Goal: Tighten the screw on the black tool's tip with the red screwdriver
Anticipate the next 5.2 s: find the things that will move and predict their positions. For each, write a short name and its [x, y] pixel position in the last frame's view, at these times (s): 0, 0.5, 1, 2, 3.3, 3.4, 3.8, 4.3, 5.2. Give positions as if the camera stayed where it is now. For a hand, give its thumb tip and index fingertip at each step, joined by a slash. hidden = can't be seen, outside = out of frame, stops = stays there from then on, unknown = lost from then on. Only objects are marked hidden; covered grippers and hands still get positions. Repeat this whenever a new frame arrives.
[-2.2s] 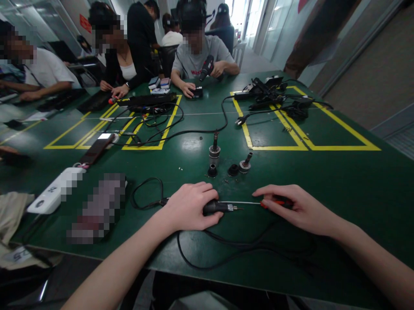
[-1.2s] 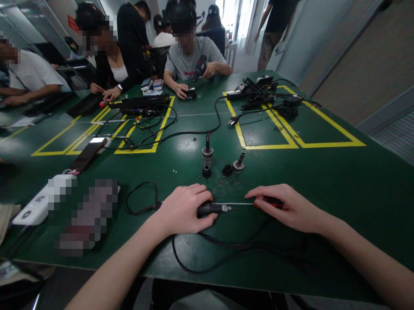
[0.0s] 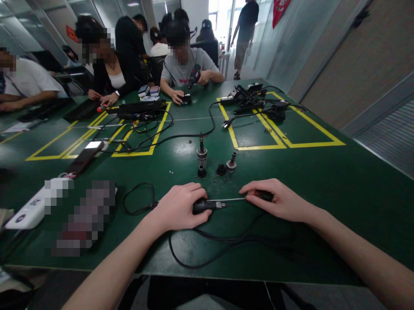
right hand: [245, 197]/[238, 197] [244, 200]/[239, 201] [244, 198]/[241, 203] [246, 199]/[238, 202] [246, 203]/[242, 204] [245, 202]/[242, 205] [247, 201]/[239, 200] [245, 199]/[241, 203] [246, 194]/[244, 201]

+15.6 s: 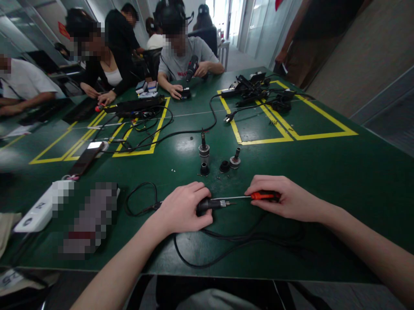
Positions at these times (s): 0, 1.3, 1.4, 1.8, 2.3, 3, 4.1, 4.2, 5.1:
right hand: [250, 201]/[245, 202] [248, 199]/[242, 200] [250, 196]/[241, 200] [249, 200]/[242, 203] [256, 201]/[250, 203] [250, 203]/[244, 199] [250, 201]/[244, 199] [250, 197]/[242, 199] [251, 197]/[242, 194]

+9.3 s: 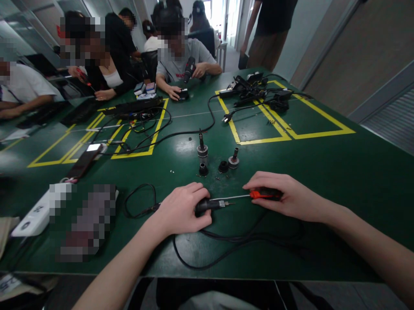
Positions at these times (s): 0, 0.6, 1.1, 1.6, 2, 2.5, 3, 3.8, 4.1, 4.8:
right hand: [253, 198]/[243, 194] [252, 200]/[241, 194] [248, 193]/[242, 192] [248, 194]/[243, 194] [249, 189]/[242, 195] [249, 191]/[241, 197] [248, 195]/[241, 202] [246, 196]/[244, 205] [246, 196]/[245, 205] [251, 200]/[244, 197]

